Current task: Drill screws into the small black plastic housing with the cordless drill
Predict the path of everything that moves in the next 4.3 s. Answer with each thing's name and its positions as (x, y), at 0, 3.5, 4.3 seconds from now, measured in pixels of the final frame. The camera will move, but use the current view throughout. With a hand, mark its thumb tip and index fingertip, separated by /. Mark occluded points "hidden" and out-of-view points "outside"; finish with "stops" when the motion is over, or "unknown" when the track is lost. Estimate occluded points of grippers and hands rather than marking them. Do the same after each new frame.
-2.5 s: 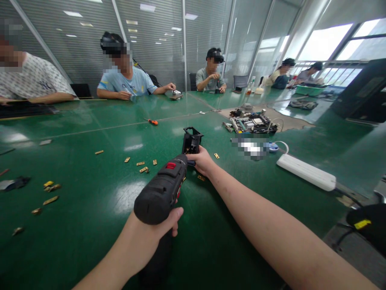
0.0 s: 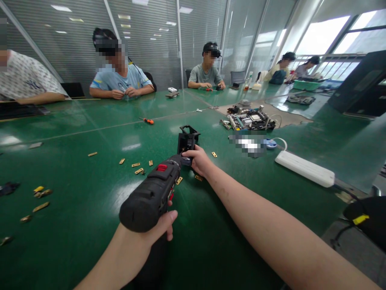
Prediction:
left hand: (174, 207)/(173, 212) (179, 211)/(171, 224) (173, 214)/(169, 239)

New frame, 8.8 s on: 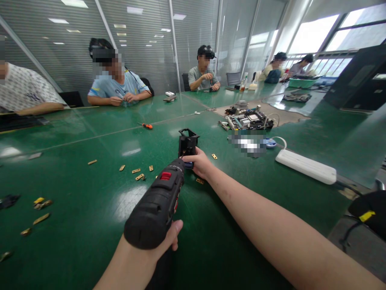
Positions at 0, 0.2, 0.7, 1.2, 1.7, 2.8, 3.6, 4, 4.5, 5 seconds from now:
left hand: (180, 220)/(176, 223) (179, 220)/(174, 223) (179, 217)/(177, 209) stops
right hand: (181, 161)/(186, 151) (181, 161)/(186, 152) (182, 160)/(186, 151) (182, 156)/(187, 150) (184, 152)/(189, 149) (179, 161)/(185, 152) (179, 161)/(185, 151) (179, 161)/(185, 152) (181, 161)/(186, 152) (183, 159)/(187, 152)

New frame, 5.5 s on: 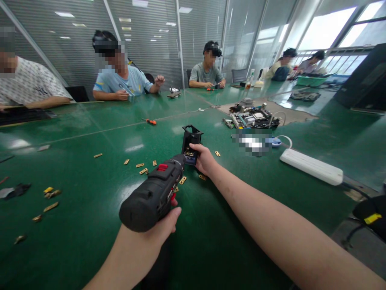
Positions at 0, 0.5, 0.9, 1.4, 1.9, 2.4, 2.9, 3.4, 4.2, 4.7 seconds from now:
right hand: (188, 146)/(190, 146) (190, 147)/(191, 146) (191, 156)/(190, 147) stops

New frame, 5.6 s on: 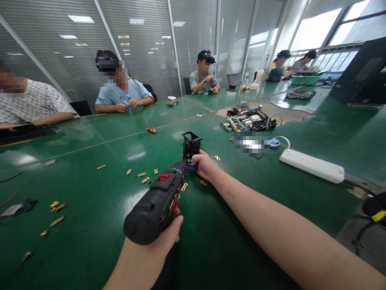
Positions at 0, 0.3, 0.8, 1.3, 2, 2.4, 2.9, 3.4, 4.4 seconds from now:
left hand: (180, 213)/(177, 215) (179, 212)/(177, 217) (180, 212)/(179, 216) (179, 211)/(176, 219) (178, 213)/(176, 214) (176, 214)/(174, 211) (176, 214)/(174, 208) (177, 214)/(176, 214) (179, 212)/(177, 222)
right hand: (192, 161)/(191, 152) (192, 161)/(191, 153) (191, 160)/(190, 153) (186, 163)/(188, 154) (184, 163)/(189, 154) (185, 162)/(189, 154) stops

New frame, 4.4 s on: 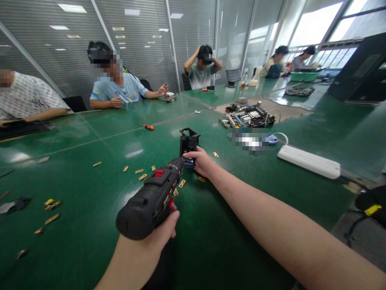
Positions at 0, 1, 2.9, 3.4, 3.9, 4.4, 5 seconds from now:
black and red cordless drill: (150, 199) (152, 199) (163, 206) (161, 205) (155, 203) (157, 202) (164, 203)
left hand: (177, 209)/(174, 218) (176, 209)/(175, 216) (178, 220)/(175, 213) (179, 219)/(177, 210) (178, 217)/(177, 228) (177, 215)/(174, 240) (179, 217)/(174, 218)
right hand: (183, 156)/(187, 150) (185, 146)/(187, 147) (183, 162)/(185, 151) stops

